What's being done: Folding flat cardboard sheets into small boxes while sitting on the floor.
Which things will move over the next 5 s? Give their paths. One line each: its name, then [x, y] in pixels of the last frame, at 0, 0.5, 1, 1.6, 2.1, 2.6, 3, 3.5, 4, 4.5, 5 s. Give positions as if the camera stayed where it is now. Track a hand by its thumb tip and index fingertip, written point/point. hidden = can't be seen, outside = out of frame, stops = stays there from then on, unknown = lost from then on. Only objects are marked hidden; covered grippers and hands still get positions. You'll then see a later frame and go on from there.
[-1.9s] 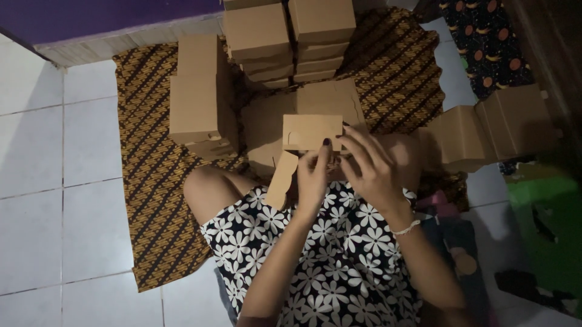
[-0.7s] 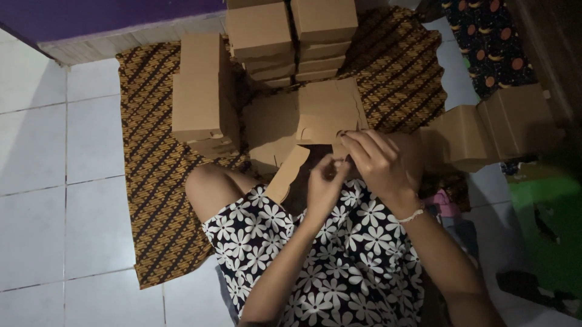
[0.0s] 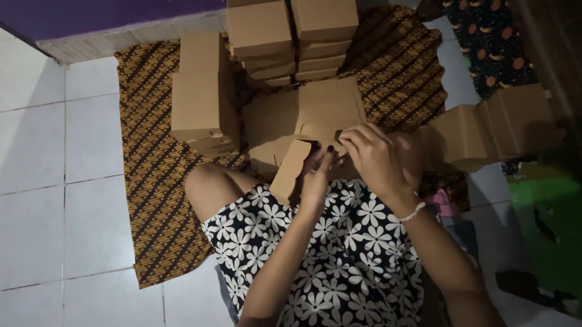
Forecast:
brown cardboard box with scalloped lid: [320, 153] [314, 149] [314, 149] [315, 151] [322, 149] [320, 147] [315, 145] [306, 143] [309, 140] [311, 129] [330, 95]
left hand: [335, 148]/[336, 149] [331, 151]/[335, 147] [332, 148]/[334, 142] [331, 151]/[330, 144] [330, 150]/[329, 146] [331, 155]/[325, 145] [328, 152]/[324, 141] [322, 147]/[322, 140] [325, 147]/[324, 142] [344, 153]/[343, 132] [329, 161]/[274, 141]
right hand: [338, 140]/[344, 136] [340, 137]/[344, 137] [342, 136]/[344, 136] [339, 138]/[345, 138] [341, 139]/[348, 139] [339, 145]/[346, 144] [339, 145]/[344, 144] [336, 154]/[329, 145] [344, 159]/[357, 124] [354, 150]/[364, 114] [362, 130]/[364, 124]

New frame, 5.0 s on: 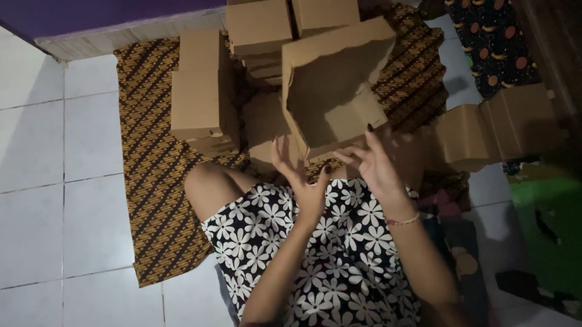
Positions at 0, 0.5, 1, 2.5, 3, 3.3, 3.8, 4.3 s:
brown cardboard box with scalloped lid: [334, 94] [325, 100] [338, 105] [336, 136] [325, 133] [320, 135] [323, 130] [306, 127]
left hand: [332, 161]/[276, 140] [330, 153]/[289, 127] [329, 155]/[297, 122] [319, 157]/[298, 137] [295, 146]/[280, 130] [287, 141]/[275, 126] [267, 140]/[263, 115] [265, 138]/[257, 114]
right hand: [366, 129]/[368, 123] [347, 139]/[370, 118] [343, 158]/[367, 129] [354, 159]/[369, 125] [336, 173]/[344, 126] [337, 176]/[340, 131] [342, 174]/[342, 141] [353, 157]/[363, 117]

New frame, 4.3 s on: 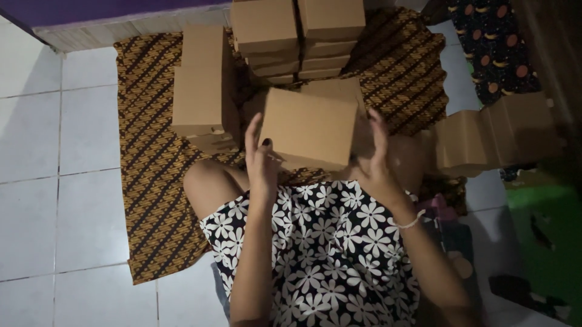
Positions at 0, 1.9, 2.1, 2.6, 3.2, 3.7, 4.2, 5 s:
brown cardboard box with scalloped lid: [309, 129] hidden [196, 48] [208, 52] [204, 51] [196, 43] stops
left hand: [268, 139]/[261, 115] [235, 166]/[193, 160] [233, 162]/[195, 160] [235, 163]/[196, 159] [235, 164]/[198, 161] [236, 165]/[195, 157] [232, 166]/[190, 159] [228, 172]/[188, 166]

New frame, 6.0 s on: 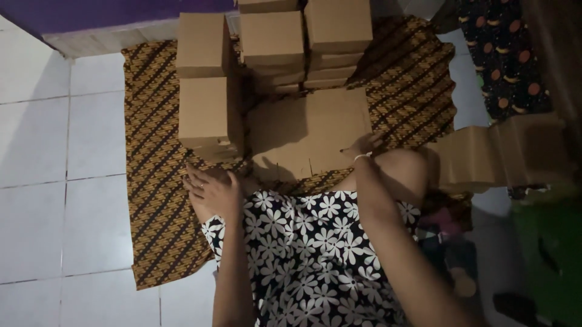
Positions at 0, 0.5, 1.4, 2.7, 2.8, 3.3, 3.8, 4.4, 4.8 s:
die-cut brown cardboard sheet: [310, 134] [309, 133] [354, 121] [361, 121] [337, 117] [360, 159] [387, 150] [371, 169] [371, 162]
left hand: [231, 173]/[189, 166] [231, 175]/[190, 168] [226, 181]/[189, 177] [312, 160]/[316, 139] [289, 156]/[290, 131] [307, 160]/[303, 169] [323, 153]/[315, 149] [365, 156]/[366, 178] [357, 180]/[354, 192]
right hand: [367, 130]/[368, 130] [350, 138]/[373, 133] [396, 127]/[407, 111] [386, 170]/[411, 137] [414, 160]/[444, 124] [448, 128]/[462, 121] [467, 135]/[469, 139] [396, 159]/[394, 157] [400, 159]/[398, 160]

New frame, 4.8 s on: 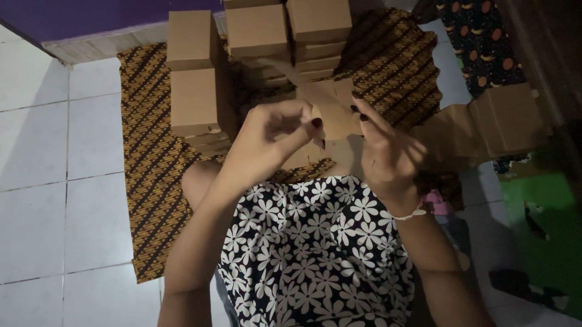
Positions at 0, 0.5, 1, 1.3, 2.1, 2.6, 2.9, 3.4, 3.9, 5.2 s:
die-cut brown cardboard sheet: [338, 125] [344, 121] [339, 121] [331, 128] [323, 132] [321, 130] [322, 127] [328, 119] [327, 121] [327, 159]
left hand: [315, 129]/[315, 142] [325, 133]/[330, 127] [330, 132]/[327, 115] [337, 139]/[335, 117] [338, 144]/[339, 120] [337, 132]/[339, 115] [338, 132]/[339, 113] [336, 131]/[333, 107] [332, 121]/[322, 105] [328, 130]/[334, 147]
right hand: [364, 121]/[363, 122] [390, 108]/[383, 110] [370, 115]/[381, 109] [360, 122]/[370, 117] [353, 126]/[361, 121] [360, 118]/[367, 126] [356, 118]/[363, 128] [343, 124]/[343, 125] [330, 145]/[324, 122] [360, 170]/[359, 126]

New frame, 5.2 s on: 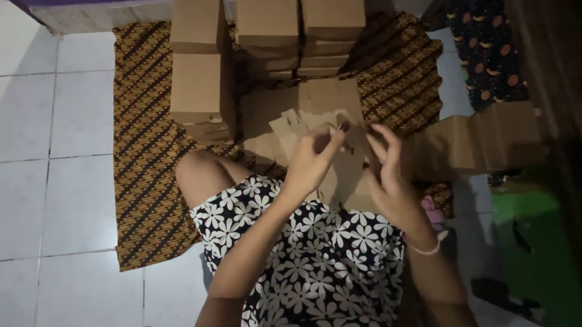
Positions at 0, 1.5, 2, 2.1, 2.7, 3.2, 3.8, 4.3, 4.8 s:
die-cut brown cardboard sheet: [336, 159] [351, 166] [351, 165] [351, 164] [350, 166] [352, 167] stops
left hand: [342, 130]/[344, 147] [383, 167]/[384, 180] [385, 160]/[393, 165] [385, 159]/[393, 165] [377, 158]/[385, 165] [374, 157]/[384, 162] [379, 163]/[388, 163] [377, 158]/[385, 158] [381, 161]/[385, 157]
right hand: [369, 172]/[372, 127] [394, 139]/[398, 139] [396, 148]/[405, 145] [400, 150]/[407, 148] [392, 150]/[395, 149] [392, 154]/[394, 152] [389, 153]/[392, 154] [393, 140]/[392, 141] [389, 146]/[393, 146]

